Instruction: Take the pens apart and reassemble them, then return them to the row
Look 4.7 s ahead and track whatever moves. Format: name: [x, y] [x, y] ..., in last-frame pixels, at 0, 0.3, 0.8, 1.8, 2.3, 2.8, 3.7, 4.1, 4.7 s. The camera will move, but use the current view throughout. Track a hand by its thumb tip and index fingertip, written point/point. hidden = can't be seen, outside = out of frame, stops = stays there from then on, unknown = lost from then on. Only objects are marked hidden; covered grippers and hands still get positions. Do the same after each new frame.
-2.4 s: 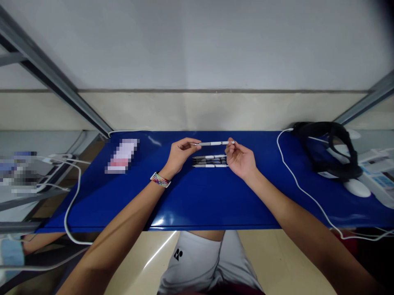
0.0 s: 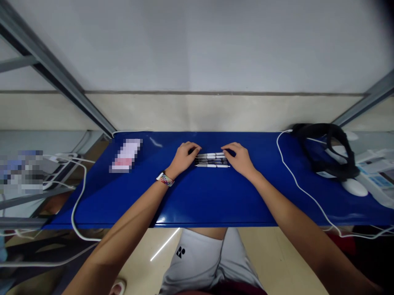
white pen with grey grip: [212, 166] [212, 166] [212, 166] [211, 169] [213, 164] [215, 148] [216, 148] stops
right hand: [224, 151]/[220, 150] [224, 147]/[222, 144] [225, 146]/[219, 146] [212, 171]/[209, 173] [214, 165]/[212, 165] [223, 148]/[223, 147] [223, 148]/[224, 146] [225, 147]/[225, 144] [227, 146]/[227, 144]

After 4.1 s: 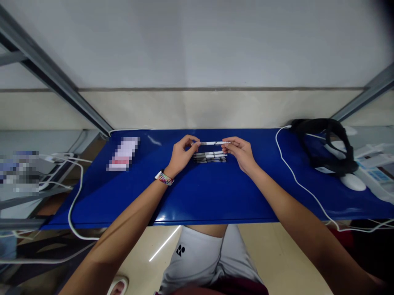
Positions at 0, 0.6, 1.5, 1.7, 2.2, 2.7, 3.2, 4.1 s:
left hand: [200, 142]/[200, 143] [197, 141]/[198, 147] [194, 138]/[193, 146] [195, 139]/[195, 139] stops
right hand: [223, 143]/[223, 141] [225, 143]/[225, 140] [229, 140]/[229, 137] [230, 140]/[230, 137] [233, 139]/[232, 137] [235, 140]/[233, 137] [237, 139]/[236, 136] [238, 138]/[237, 135]

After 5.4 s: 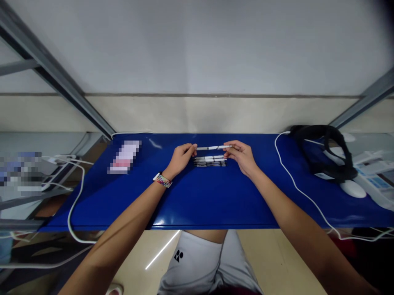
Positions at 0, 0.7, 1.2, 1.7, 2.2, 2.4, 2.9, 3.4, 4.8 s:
left hand: [197, 145]/[197, 156] [199, 149]/[200, 144] [199, 151]/[200, 142] [200, 150]/[201, 148] [200, 147]/[199, 144] [201, 148]/[200, 145] stops
right hand: [226, 148]/[225, 145] [225, 148]/[225, 146] [224, 149]/[225, 146] [225, 149]/[225, 147] [231, 144]/[225, 141] [232, 142]/[226, 141] [233, 141]/[227, 140] [233, 143]/[230, 138] [234, 142]/[231, 140]

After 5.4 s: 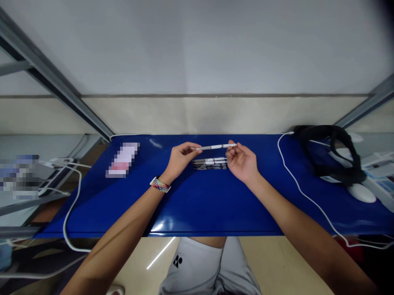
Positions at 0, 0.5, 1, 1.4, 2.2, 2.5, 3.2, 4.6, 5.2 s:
white pen with grey grip: [217, 147] [216, 148] [216, 148] [214, 150] [210, 158] stops
left hand: [203, 151]/[201, 148] [203, 151]/[201, 148] [203, 151]/[201, 148] [201, 151]/[201, 149] [197, 157]/[199, 158] [196, 158]/[199, 159] [196, 148]/[202, 149] [197, 158]/[202, 159] [197, 156]/[202, 157]
right hand: [236, 145]/[233, 142] [235, 145]/[232, 141] [236, 146]/[234, 143] [228, 148]/[227, 145] [226, 155]/[220, 155] [226, 155]/[220, 155] [229, 146]/[225, 143] [222, 156]/[217, 153] [220, 159]/[215, 158]

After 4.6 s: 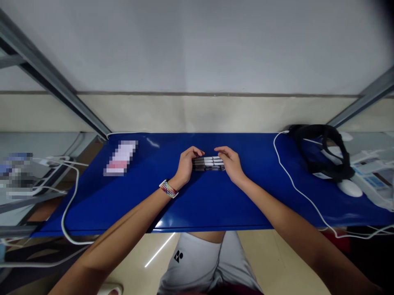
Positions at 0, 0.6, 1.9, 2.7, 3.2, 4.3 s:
dark pen: [208, 169] [208, 169] [208, 168] [211, 150] [211, 151] [211, 147]
left hand: [195, 155]/[200, 157] [195, 153]/[200, 155] [196, 150]/[200, 147] [201, 152]/[205, 150] [201, 155]/[206, 151] [197, 147]/[198, 146]
right hand: [219, 153]/[214, 150] [218, 157]/[213, 156] [210, 170]/[211, 171] [224, 146]/[224, 148] stops

